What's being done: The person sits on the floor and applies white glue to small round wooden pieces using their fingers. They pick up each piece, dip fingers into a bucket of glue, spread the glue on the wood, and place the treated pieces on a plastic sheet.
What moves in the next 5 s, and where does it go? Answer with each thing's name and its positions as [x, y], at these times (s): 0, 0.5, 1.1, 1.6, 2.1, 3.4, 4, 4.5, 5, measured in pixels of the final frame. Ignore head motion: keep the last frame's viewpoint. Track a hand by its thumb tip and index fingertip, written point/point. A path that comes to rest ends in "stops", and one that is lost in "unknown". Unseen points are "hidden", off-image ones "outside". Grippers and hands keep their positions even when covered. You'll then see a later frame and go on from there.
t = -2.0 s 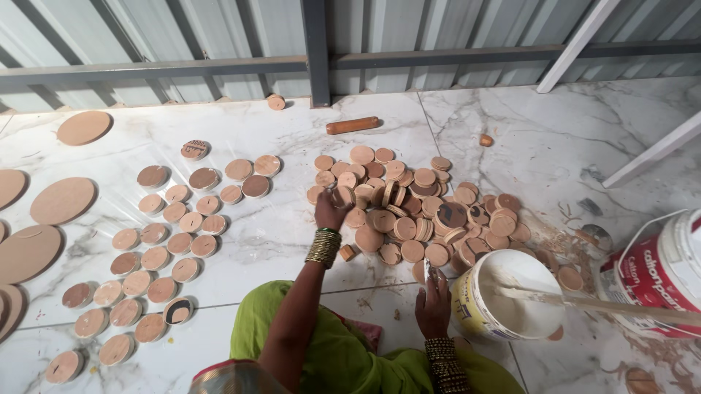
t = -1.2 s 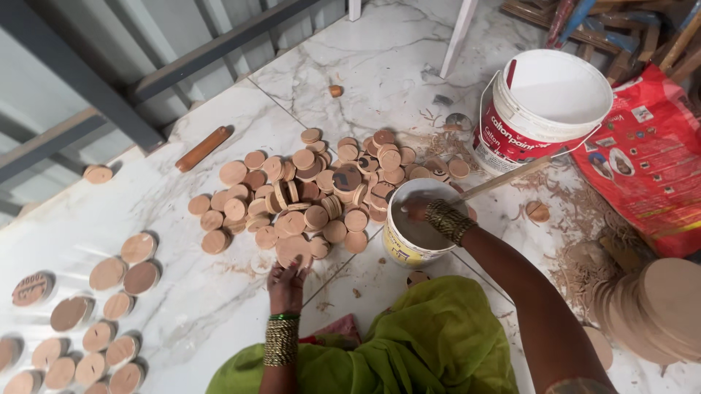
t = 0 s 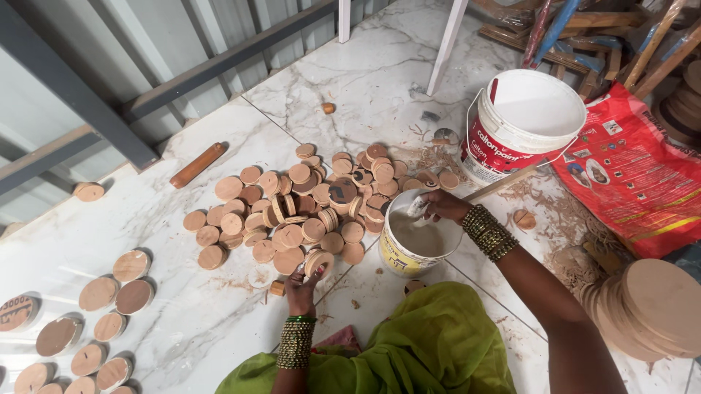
small round wooden disc: [319, 265] [334, 252] [326, 250] [327, 249] [323, 250] [325, 254] [326, 254] [330, 257] [328, 251]
left hand: [320, 269]/[316, 257] [342, 259]/[332, 246] [336, 259]/[324, 244] [337, 258]/[326, 243] [334, 258]/[324, 245] [331, 264]/[323, 252] [330, 262]/[316, 257] [330, 265]/[318, 254] [330, 260]/[319, 247]
right hand: [425, 210]/[413, 209] [365, 240]/[351, 231] [345, 253]/[333, 229] [360, 252]/[347, 226] [353, 263]/[335, 232] [349, 271]/[324, 255] [355, 261]/[337, 240] [363, 255]/[352, 239] [358, 271]/[342, 250]

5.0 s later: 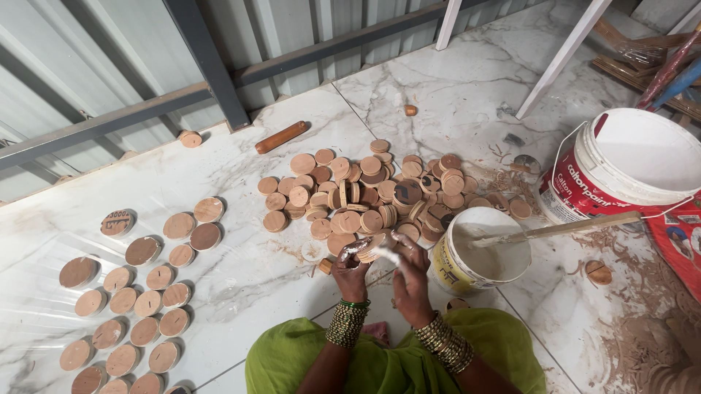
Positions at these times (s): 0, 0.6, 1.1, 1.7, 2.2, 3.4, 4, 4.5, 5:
small round wooden disc: [371, 247] [373, 247] [372, 251] [372, 256] [378, 267] [374, 252] stops
left hand: [371, 257]/[363, 242] [374, 257]/[363, 243] [368, 262]/[358, 249] [363, 265]/[358, 254] [370, 271]/[366, 258] [370, 262]/[356, 252] stops
right hand: [397, 272]/[386, 249] [404, 260]/[403, 237] [404, 266]/[391, 240] [402, 266]/[388, 254] [408, 257]/[398, 239] [394, 268]/[375, 254] [404, 265]/[389, 242] [409, 268]/[392, 241] [393, 280]/[371, 261]

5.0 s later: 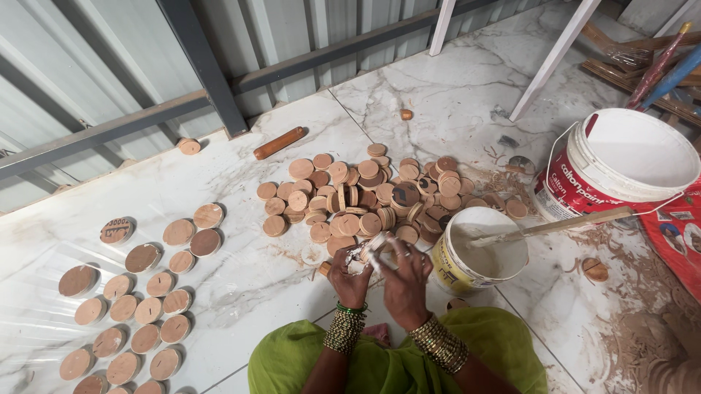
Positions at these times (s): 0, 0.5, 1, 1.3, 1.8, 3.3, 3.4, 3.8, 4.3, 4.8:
small round wooden disc: [373, 246] [376, 244] [374, 246] [378, 248] [378, 254] [374, 244] [372, 245] [372, 245] [371, 246] [356, 243]
right hand: [396, 273]/[375, 254] [392, 269]/[374, 247] [394, 273]/[377, 255] [397, 256]/[404, 222] [390, 263]/[409, 219] [390, 278]/[372, 252] [398, 270]/[384, 242] [392, 270]/[373, 247] [405, 244]/[384, 218] [405, 253]/[391, 230]

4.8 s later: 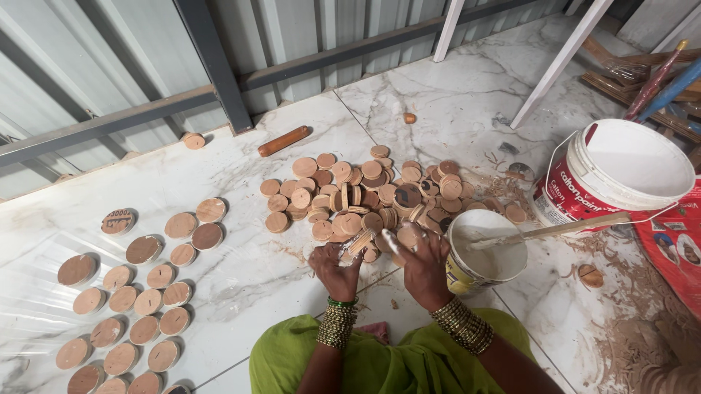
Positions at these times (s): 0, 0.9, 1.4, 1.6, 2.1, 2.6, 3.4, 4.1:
small round wooden disc: [357, 245] [361, 247] [349, 263] [355, 266] [361, 269] [361, 268] [363, 269] [375, 268]
left hand: [362, 252]/[346, 244] [366, 256]/[351, 249] [353, 272]/[338, 264] [355, 277]/[342, 262] [357, 281]/[349, 264] [360, 280]/[351, 265] [366, 279]/[352, 269] [372, 278]/[358, 267]
right hand: [405, 256]/[392, 233] [388, 264]/[383, 241] [470, 253]/[464, 243] [463, 268]/[455, 265] [441, 279]/[433, 284] [465, 268]/[452, 273] [475, 263]/[463, 255] [474, 249]/[467, 241]

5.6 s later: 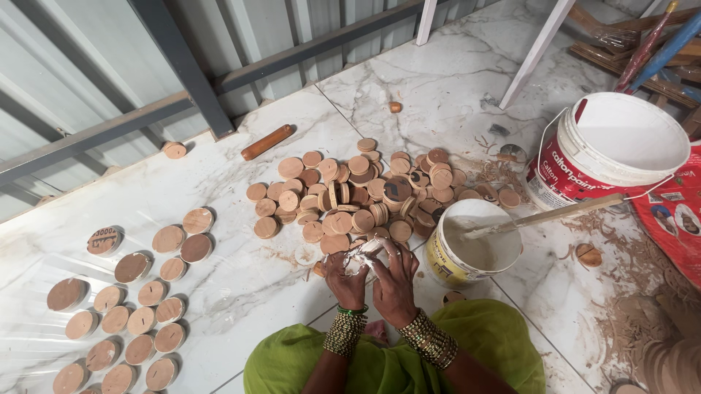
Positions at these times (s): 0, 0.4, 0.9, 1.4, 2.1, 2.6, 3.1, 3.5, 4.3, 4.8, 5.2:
left hand: [368, 262]/[353, 255] [370, 259]/[350, 255] [370, 258]/[343, 239] [366, 258]/[339, 238] [365, 258]/[338, 239] [365, 258]/[338, 240] [365, 264]/[332, 247] [367, 257]/[336, 241] [363, 256]/[328, 235] [374, 261]/[338, 225] [370, 257]/[336, 227]
right hand: [381, 276]/[365, 255] [434, 244]/[433, 224] [450, 251]/[456, 249] [403, 257]/[391, 236] [406, 250]/[394, 234] [382, 265]/[380, 242] [383, 265]/[381, 242] [382, 268]/[378, 244] [367, 283]/[360, 259] [385, 261]/[400, 212] [391, 256]/[402, 220]

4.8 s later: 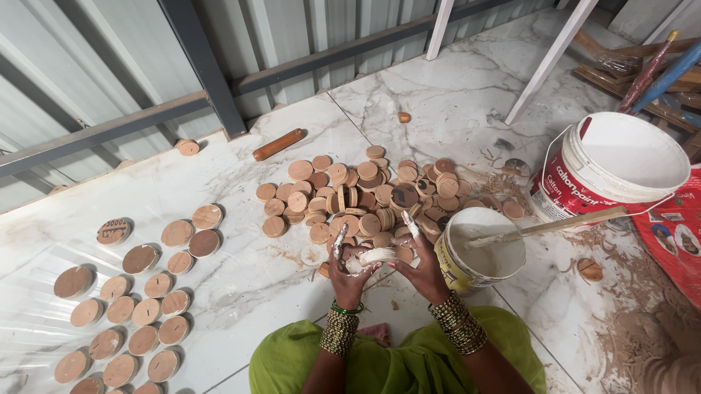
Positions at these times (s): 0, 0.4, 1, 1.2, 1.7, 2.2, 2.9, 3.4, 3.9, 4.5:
small round wooden disc: [375, 258] [369, 255] [362, 257] [365, 256] [365, 254] [373, 252] [377, 254] [381, 257] [376, 258] [347, 244]
left hand: [379, 264]/[345, 228] [374, 261]/[343, 230] [366, 262]/[342, 254] [365, 262]/[342, 247] [366, 263]/[335, 240] [369, 264]/[340, 236] [373, 270]/[354, 241] [377, 270]/[353, 242] [377, 267]/[342, 237] [344, 252]/[338, 247]
right hand: [390, 265]/[406, 218] [396, 260]/[407, 227] [382, 276]/[387, 247] [365, 289]/[368, 257] [378, 279]/[381, 247] [418, 251]/[414, 235] [421, 257]/[408, 244] [426, 252]/[418, 240] [385, 286]/[382, 261] [453, 255]/[437, 248]

